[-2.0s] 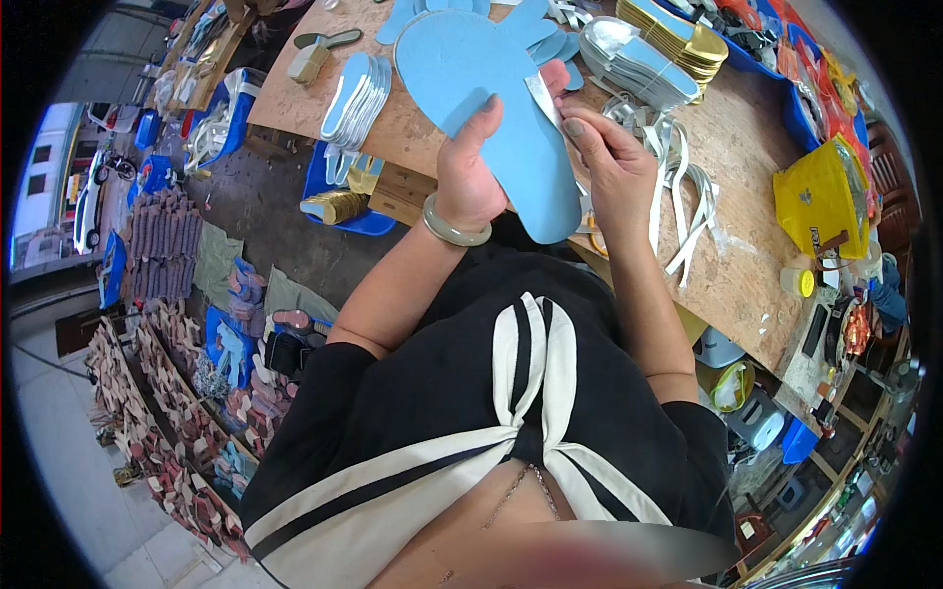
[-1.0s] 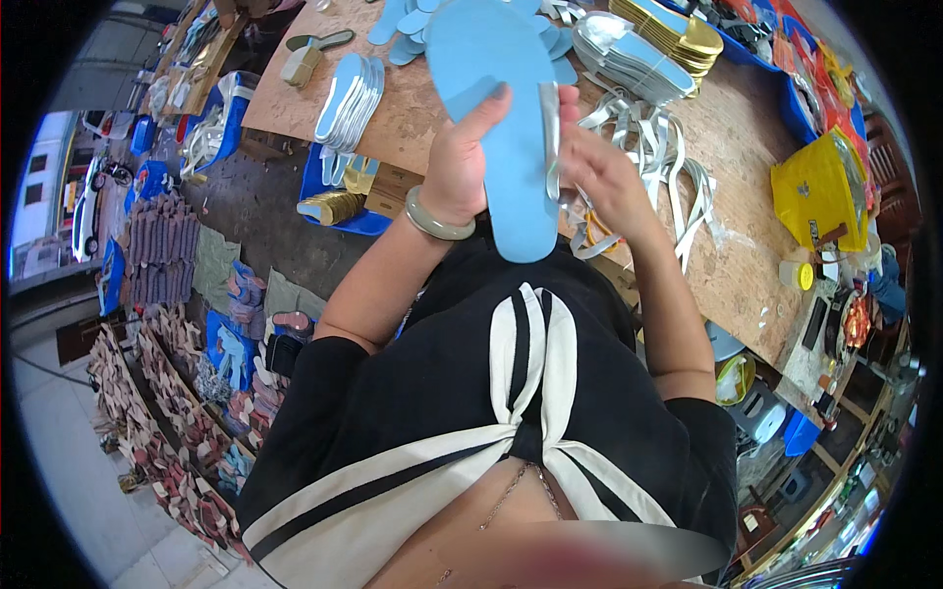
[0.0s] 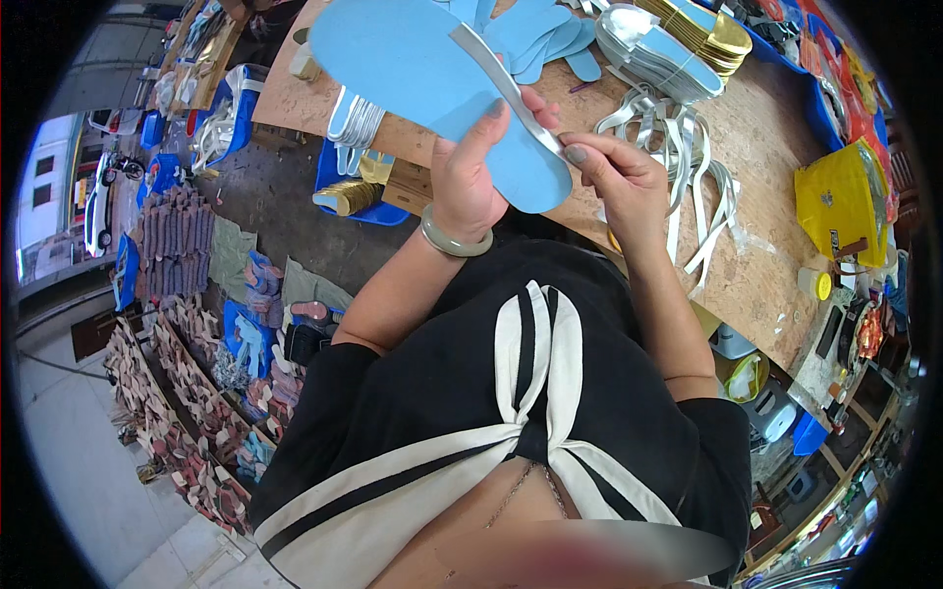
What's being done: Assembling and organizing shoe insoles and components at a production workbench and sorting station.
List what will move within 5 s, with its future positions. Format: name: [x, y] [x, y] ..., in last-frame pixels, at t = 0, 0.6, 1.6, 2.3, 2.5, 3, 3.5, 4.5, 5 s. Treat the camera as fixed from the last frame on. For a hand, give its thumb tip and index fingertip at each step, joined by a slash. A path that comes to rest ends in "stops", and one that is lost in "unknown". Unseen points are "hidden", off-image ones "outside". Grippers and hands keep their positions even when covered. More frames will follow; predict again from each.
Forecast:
light blue insole with pink underside: [435, 91] [475, 83] [528, 121] [546, 149] [540, 151] [547, 160] [537, 142] [535, 127] [522, 135]
long silver trim strip: [538, 127] [548, 126] [623, 83] [570, 58] [548, 61] [569, 96] [562, 115] [566, 129] [559, 141]
left hand: [495, 105]/[508, 68] [550, 119]/[550, 92] [570, 131]/[562, 122] [563, 106]/[585, 85] [539, 85]/[566, 69] [571, 110]/[572, 91] [562, 97]/[560, 76] [559, 115]/[569, 105] [550, 164]/[568, 130]
right hand: [578, 151]/[569, 134] [560, 159]/[560, 159] [647, 68]/[636, 39] [617, 71]/[606, 52] [595, 103]/[583, 84] [568, 136]/[565, 120] [579, 147]/[572, 133] [585, 159]/[585, 153] [572, 146]/[561, 150]

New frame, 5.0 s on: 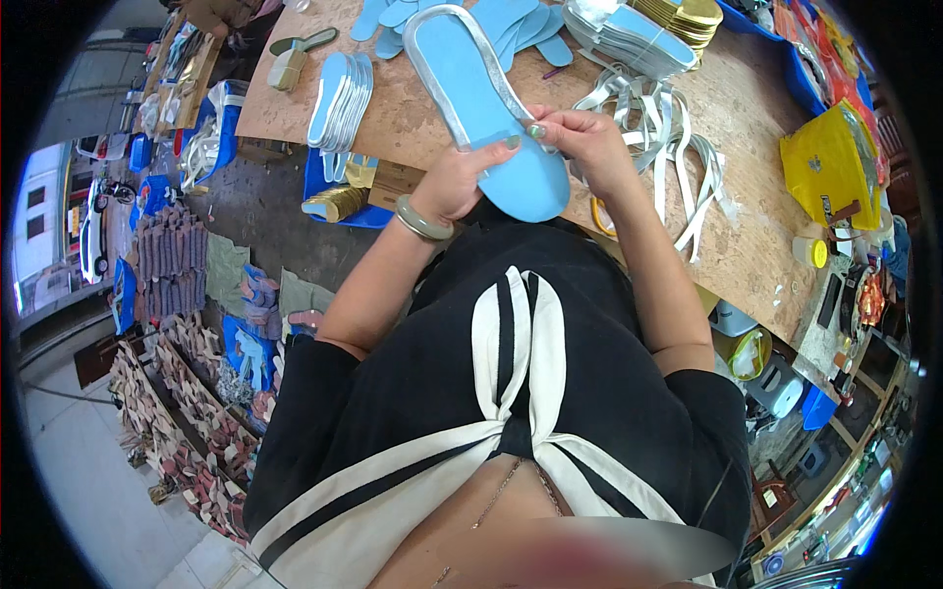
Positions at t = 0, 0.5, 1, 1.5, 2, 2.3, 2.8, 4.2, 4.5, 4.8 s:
light blue insole with pink underside: [486, 118] [520, 106] [471, 124] [485, 137] [511, 171] [469, 137] [500, 141] [496, 124] [515, 125] [512, 118]
long silver trim strip: [530, 124] [605, 131] [626, 125] [615, 125] [620, 124] [642, 130] stops
orange-handled scissors: [601, 215] [601, 215] [597, 200] [595, 200] [552, 202] [588, 201] [623, 193] stops
left hand: [516, 143]/[533, 109] [517, 141]/[535, 121] [486, 141]/[494, 127] [497, 151]/[499, 133] [500, 171]/[510, 148] [484, 148]/[490, 131] [512, 155]/[519, 146] [407, 56]/[469, 32] [462, 66]/[494, 51] [522, 111]/[529, 89]
right hand: [538, 123]/[528, 130] [570, 104]/[562, 96] [610, 216]/[610, 188] [594, 230]/[592, 196] [529, 199]/[538, 175] [574, 203]/[582, 185] [541, 159]/[535, 165] [496, 197]/[513, 126] [530, 178]/[551, 113] [528, 180]/[559, 112]

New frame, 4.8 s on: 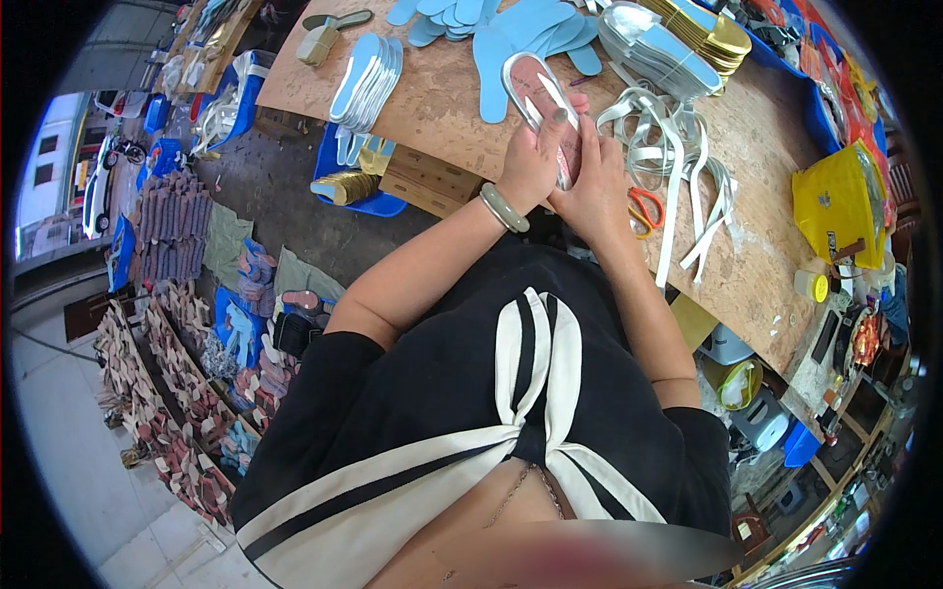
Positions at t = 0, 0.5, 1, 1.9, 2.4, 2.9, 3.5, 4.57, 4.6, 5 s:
light blue insole with pink underside: [542, 115] [545, 151] [549, 103] [358, 67] [361, 65] [362, 76] [372, 79] [321, 56] stops
stack of silver-trimmed blue insoles: [367, 81] [367, 81] [367, 81] [367, 81] [374, 73] [371, 79] [376, 85] [332, 58] stops
left hand: [555, 108]/[562, 90] [533, 86]/[587, 120] [516, 80]/[549, 102] [366, 84]/[342, 68] [383, 92]/[352, 75] [350, 106]/[356, 115] [379, 116]/[377, 122] [312, 89]/[313, 95] [310, 88]/[310, 94] [335, 91]/[327, 89]
right hand: [550, 178]/[588, 116] [582, 89]/[565, 113] [583, 73]/[574, 83] [516, 150]/[508, 126] [516, 144]/[509, 127] [476, 146]/[474, 134] [409, 110]/[415, 102] [421, 123]/[421, 122] [440, 125]/[439, 124] [584, 161]/[590, 153]

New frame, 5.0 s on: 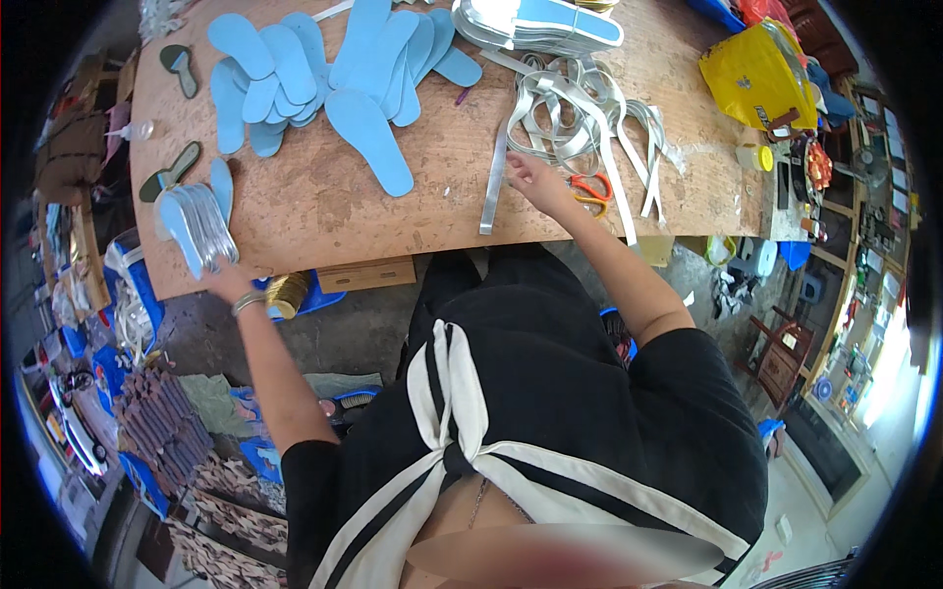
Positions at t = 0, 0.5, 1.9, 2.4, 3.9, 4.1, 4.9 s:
left hand: [219, 256]/[209, 257] [447, 278]/[418, 260] [393, 66]/[353, 36] [398, 80]/[421, 59] [580, 415]/[577, 412] [587, 417]/[582, 412] [588, 430]/[582, 427]
right hand: [510, 179]/[509, 163] [516, 141]/[510, 122] [519, 270]/[519, 258] [519, 348]/[523, 340] [522, 461]/[511, 462] [533, 457]/[520, 463] [537, 447]/[536, 450]

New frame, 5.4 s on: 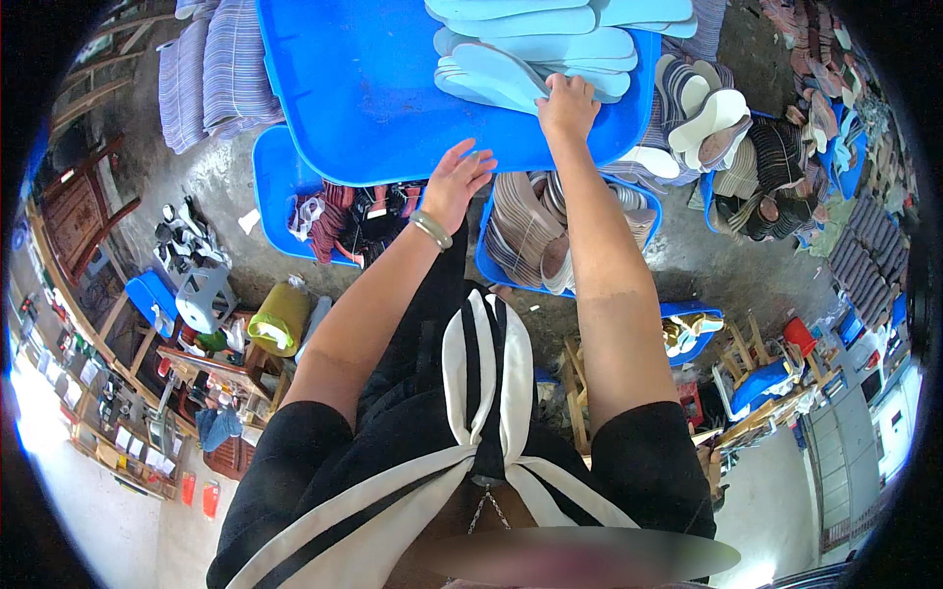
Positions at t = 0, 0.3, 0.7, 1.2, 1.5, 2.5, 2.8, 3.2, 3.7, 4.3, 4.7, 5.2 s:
bunch of plain light blue insoles: [497, 78] [498, 87] [417, 144] [436, 124] [454, 121] [503, 274] [603, 452] [669, 537] [671, 463] [398, 220] [383, 148] [422, 179]
left hand: [474, 156]/[475, 142] [498, 145]/[485, 134] [437, 121]/[447, 129] [487, 127]/[445, 136] [496, 125]/[446, 137] [523, 326]/[499, 227] [588, 457]/[599, 381] [639, 524]/[666, 478] [637, 445]/[653, 406] [375, 215]/[411, 190] [365, 146]/[385, 135] [398, 160]/[442, 148]
right hand: [542, 102]/[552, 83] [533, 117]/[539, 101] [553, 103]/[566, 94] [569, 122]/[579, 117] [519, 150]/[527, 147] [539, 277]/[540, 221] [625, 444]/[646, 385] [664, 516]/[694, 485] [648, 454]/[680, 417] [514, 49]/[531, 24] outside [424, 142]/[398, 150]

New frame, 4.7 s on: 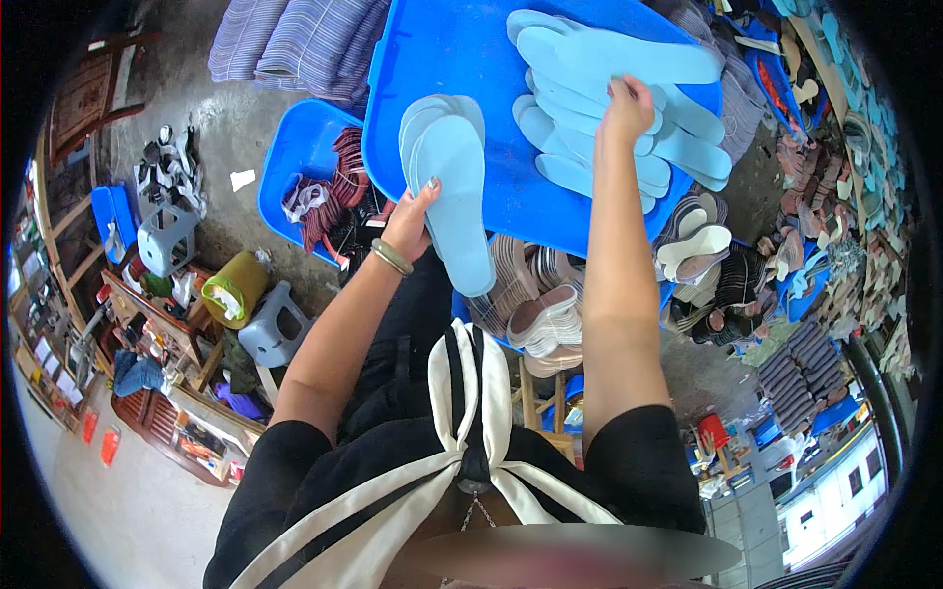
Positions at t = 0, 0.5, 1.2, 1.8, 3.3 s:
bunch of plain light blue insoles: [449, 188] [484, 235] [454, 190] [465, 203] [403, 207]
left hand: [436, 180]/[446, 173] [459, 205]/[486, 202] [413, 173]/[455, 177] [398, 196]/[445, 197] [366, 208]/[393, 201]
right hand: [611, 77]/[624, 75] [500, 207]/[479, 205] [636, 86]/[627, 61] [617, 130]/[647, 101] [629, 111]/[664, 106]

